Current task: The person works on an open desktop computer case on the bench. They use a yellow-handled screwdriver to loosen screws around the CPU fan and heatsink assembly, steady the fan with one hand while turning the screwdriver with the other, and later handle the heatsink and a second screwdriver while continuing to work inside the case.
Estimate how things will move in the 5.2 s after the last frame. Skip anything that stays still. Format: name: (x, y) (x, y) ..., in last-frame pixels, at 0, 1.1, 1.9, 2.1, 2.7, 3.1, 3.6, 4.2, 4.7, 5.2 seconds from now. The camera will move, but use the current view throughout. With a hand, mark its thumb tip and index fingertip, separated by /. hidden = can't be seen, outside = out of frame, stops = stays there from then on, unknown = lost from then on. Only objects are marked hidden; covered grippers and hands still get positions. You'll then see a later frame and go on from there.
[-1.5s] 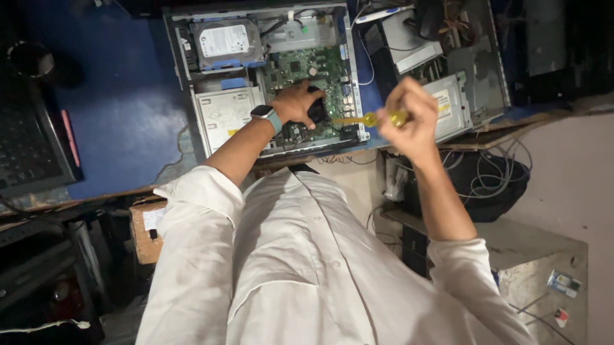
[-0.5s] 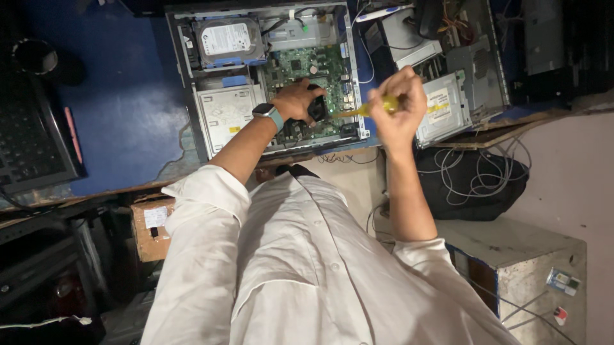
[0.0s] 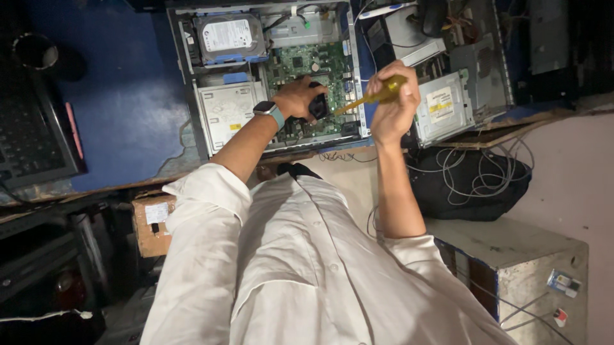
yellow-handled screwdriver: (370, 98) (377, 102) (384, 110) (389, 110) (385, 114) (374, 107) (372, 111) (383, 109) stops
right hand: (408, 86)/(386, 80) (388, 107)/(408, 89) (411, 112)/(410, 97) (412, 117)/(425, 113) (411, 123)/(406, 105) (400, 113)/(403, 104) (401, 116)/(399, 106) (398, 116)/(408, 113) (396, 111)/(403, 99) (394, 112)/(401, 99)

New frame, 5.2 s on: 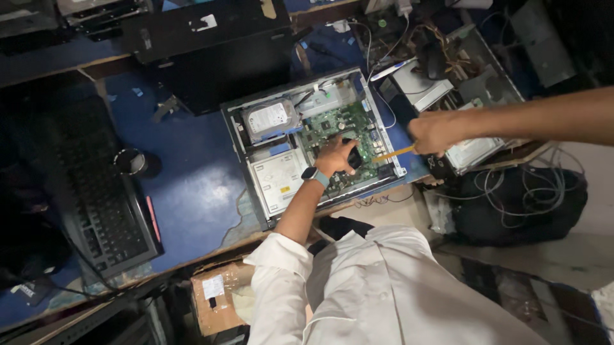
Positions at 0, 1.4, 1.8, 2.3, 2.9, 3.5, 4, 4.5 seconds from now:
yellow-handled screwdriver: (408, 149) (409, 150) (412, 145) (409, 150) (394, 153) (408, 132) (395, 128) (392, 134)
left hand: (355, 177)/(361, 140) (353, 177)/(359, 140) (353, 175)/(359, 140) (352, 177)/(359, 140) (354, 175)/(361, 137) (415, 163)/(401, 132) (398, 148)/(394, 139) (391, 148)/(387, 144)
right hand: (422, 151)/(425, 138) (432, 156)/(427, 141) (439, 149)/(425, 133) (426, 151)/(421, 140) (425, 153)/(421, 145) (377, 102)/(384, 98) (400, 105)/(405, 136) (387, 118)/(398, 142)

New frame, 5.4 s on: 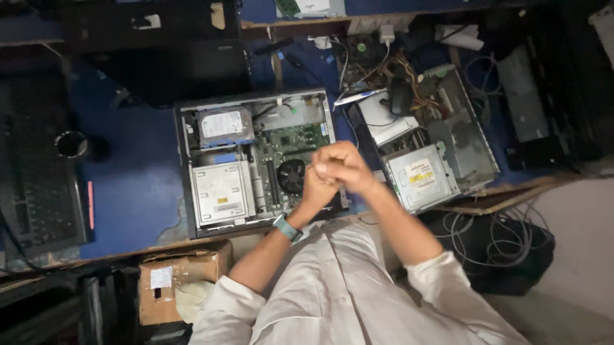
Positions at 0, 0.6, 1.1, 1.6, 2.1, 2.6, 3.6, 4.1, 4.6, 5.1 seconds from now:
yellow-handled screwdriver: (331, 174) hidden hidden (344, 166) (355, 193) (346, 188) (290, 200) (277, 197) (288, 180) (306, 184)
left hand: (346, 174)/(342, 169) (345, 183)/(341, 179) (343, 191)/(339, 182) (351, 178)/(345, 164) (377, 191)/(366, 183) (358, 200)/(358, 184) (291, 173)/(291, 165) (292, 173)/(293, 167) (296, 184)/(298, 156) (319, 205)/(328, 192)
right hand: (321, 166)/(334, 176) (337, 160)/(339, 183) (313, 176)/(332, 189) (324, 178)/(340, 182) (374, 175)/(372, 195) (375, 175)/(375, 203) (318, 186)/(324, 208) (292, 184)/(305, 206) (299, 170)/(293, 168) (274, 205)/(287, 202)

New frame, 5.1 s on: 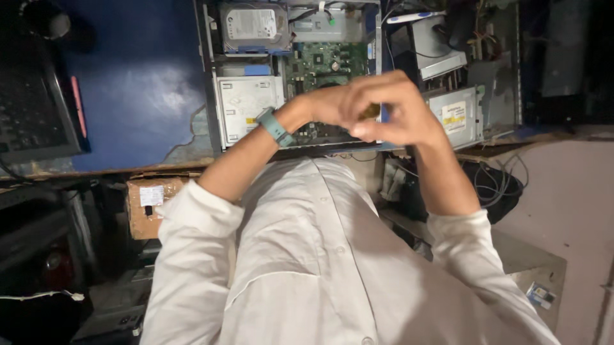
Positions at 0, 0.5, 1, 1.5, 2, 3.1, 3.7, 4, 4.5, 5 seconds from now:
yellow-handled screwdriver: (368, 112) (364, 118) (362, 133) (362, 98) (353, 112) (345, 110) (353, 106) (357, 104) (346, 109) (343, 110)
left hand: (367, 137)/(376, 123) (367, 130)/(370, 103) (370, 145)/(375, 125) (377, 112)/(377, 91) (370, 110)/(366, 90) (360, 113)/(354, 100) (366, 112)/(365, 104) (365, 110)/(367, 104) (355, 111)/(352, 113) (351, 110)/(348, 111)
right hand: (348, 132)/(357, 130) (345, 102)/(356, 115) (385, 149)/(377, 134) (377, 108)/(387, 90) (359, 115)/(369, 93) (359, 122)/(370, 102) (375, 126)/(369, 112) (375, 119)/(367, 103) (377, 119)/(373, 100) (384, 114)/(386, 100)

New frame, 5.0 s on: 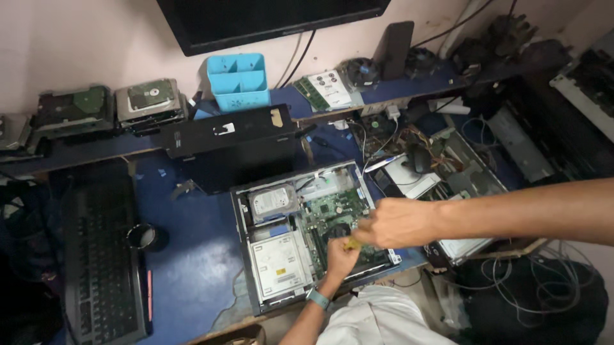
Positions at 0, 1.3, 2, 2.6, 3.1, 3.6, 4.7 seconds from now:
yellow-handled screwdriver: (352, 244) hidden (348, 229) hidden hidden hidden (342, 244)
left hand: (363, 241)/(361, 243) (373, 239)/(372, 231) (357, 239)/(348, 227) (365, 251)/(360, 242) (353, 245)/(349, 231) (358, 259)/(357, 247) (347, 238)/(343, 237)
right hand: (380, 240)/(377, 229) (345, 244)/(364, 248) (338, 236)/(346, 240) (350, 241)/(355, 249) (337, 224)/(349, 239) (344, 261)/(360, 261) (341, 244)/(345, 248)

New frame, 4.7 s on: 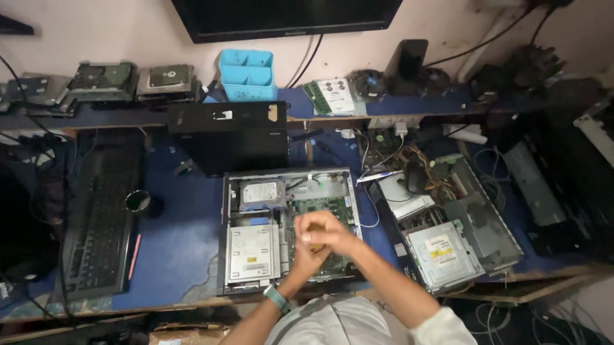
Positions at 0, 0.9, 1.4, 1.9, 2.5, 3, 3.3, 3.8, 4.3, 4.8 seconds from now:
yellow-handled screwdriver: (316, 245) (317, 248) (329, 249) hidden hidden hidden (317, 240) (322, 233) (327, 227) (333, 220)
left hand: (328, 243)/(324, 241) (323, 248)/(325, 239) (338, 238)/(338, 231) (340, 234)/(339, 225) (329, 234)/(321, 220) (328, 240)/(322, 225) (330, 242)/(323, 233) (330, 245)/(324, 242) (338, 242)/(332, 231) (340, 239)/(335, 224)
right hand: (306, 241)/(312, 246) (322, 259)/(306, 237) (308, 258)/(318, 253) (304, 225)/(313, 234) (297, 218)/(305, 234) (298, 230)/(304, 244) (302, 237)/(303, 244) (310, 226)/(309, 245) (318, 208)/(327, 233) (311, 213)/(325, 230)

